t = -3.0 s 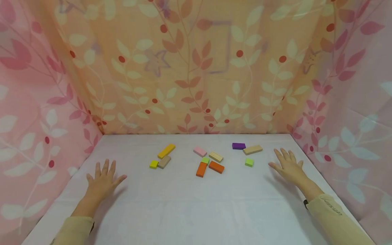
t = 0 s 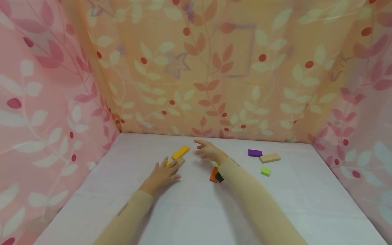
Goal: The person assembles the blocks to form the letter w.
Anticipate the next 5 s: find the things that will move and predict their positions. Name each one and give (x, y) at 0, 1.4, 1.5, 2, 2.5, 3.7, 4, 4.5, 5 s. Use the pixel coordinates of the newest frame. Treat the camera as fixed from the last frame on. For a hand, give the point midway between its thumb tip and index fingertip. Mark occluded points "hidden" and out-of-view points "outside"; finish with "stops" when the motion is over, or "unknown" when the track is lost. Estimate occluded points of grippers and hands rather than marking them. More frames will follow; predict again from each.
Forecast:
long yellow block: (181, 152) (181, 154) (181, 154) (181, 153) (181, 153) (181, 153) (181, 154) (188, 149) (195, 156)
tan wooden block: (179, 163) (179, 163) (179, 163) (181, 164) (178, 177) stops
left hand: (179, 171) (179, 172) (178, 172) (177, 170) (174, 173) (173, 179) stops
right hand: (193, 148) (186, 152) (186, 152) (187, 152) (187, 152) (187, 153) (187, 154) (192, 150) (199, 159)

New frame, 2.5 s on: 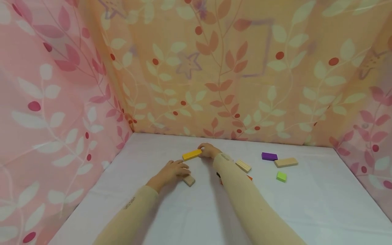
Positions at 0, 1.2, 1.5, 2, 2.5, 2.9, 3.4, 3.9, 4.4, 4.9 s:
long yellow block: (192, 154) (192, 155) (192, 155) (199, 150) (205, 158) (207, 182) (199, 199) (195, 195) stops
left hand: (185, 175) (183, 181) (181, 181) (182, 181) (182, 181) (181, 180) (182, 180) (182, 181) (182, 181) (181, 184)
right hand: (197, 154) (197, 154) (198, 155) (203, 151) (210, 161) (211, 187) (201, 208) (193, 202) (192, 202) (196, 199)

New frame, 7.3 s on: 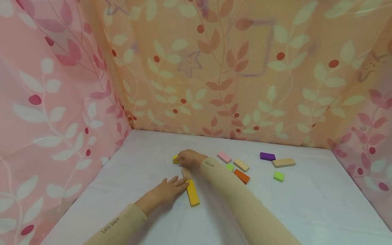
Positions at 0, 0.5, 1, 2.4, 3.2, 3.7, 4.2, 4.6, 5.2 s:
small yellow square block: (176, 160) (179, 159) (182, 159) (208, 188) (204, 207) stops
left hand: (178, 191) (179, 191) (180, 191) (190, 180) stops
right hand: (176, 163) (181, 162) (184, 159) (208, 190) (204, 210) (202, 210) (204, 208) (215, 196) (228, 177)

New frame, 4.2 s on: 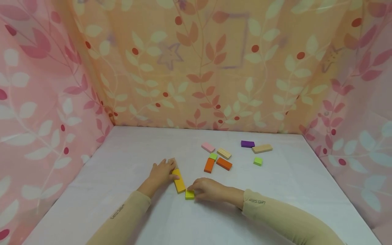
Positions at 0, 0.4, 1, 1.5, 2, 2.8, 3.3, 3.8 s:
orange block: (209, 165) (209, 165) (209, 165) (209, 166) (209, 166) (204, 176) (201, 181) (200, 181)
right hand: (190, 197) (201, 184) (212, 166) (208, 166) (207, 167) (203, 177) (199, 183) (198, 181)

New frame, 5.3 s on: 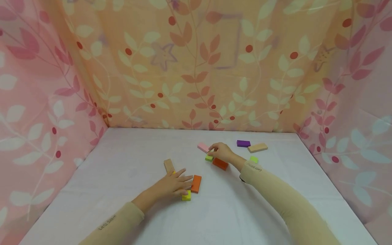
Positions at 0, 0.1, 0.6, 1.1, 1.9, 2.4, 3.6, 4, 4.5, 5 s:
pink block: (203, 147) (203, 147) (204, 147) (206, 143) (208, 152) (201, 162) (203, 167) stops
right hand: (207, 154) (207, 152) (206, 152) (209, 147) (212, 149) (203, 157) (201, 167) (199, 169) (197, 170) (200, 168)

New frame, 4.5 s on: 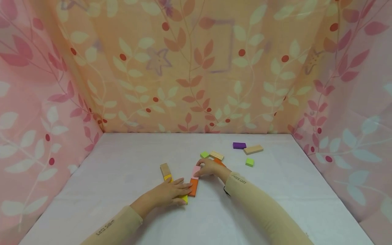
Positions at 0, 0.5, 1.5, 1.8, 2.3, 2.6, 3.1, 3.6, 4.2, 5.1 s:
small green square block: (205, 155) (205, 155) (205, 155) (205, 156) (205, 161) (204, 164) stops
orange block: (219, 162) (219, 162) (219, 162) hidden hidden hidden hidden hidden (227, 163) (229, 163)
left hand: (188, 198) (189, 196) (197, 185) stops
right hand: (194, 173) (197, 171) (207, 154) (205, 156) (207, 162) (205, 166) (204, 166) (211, 159) (227, 161) (228, 164)

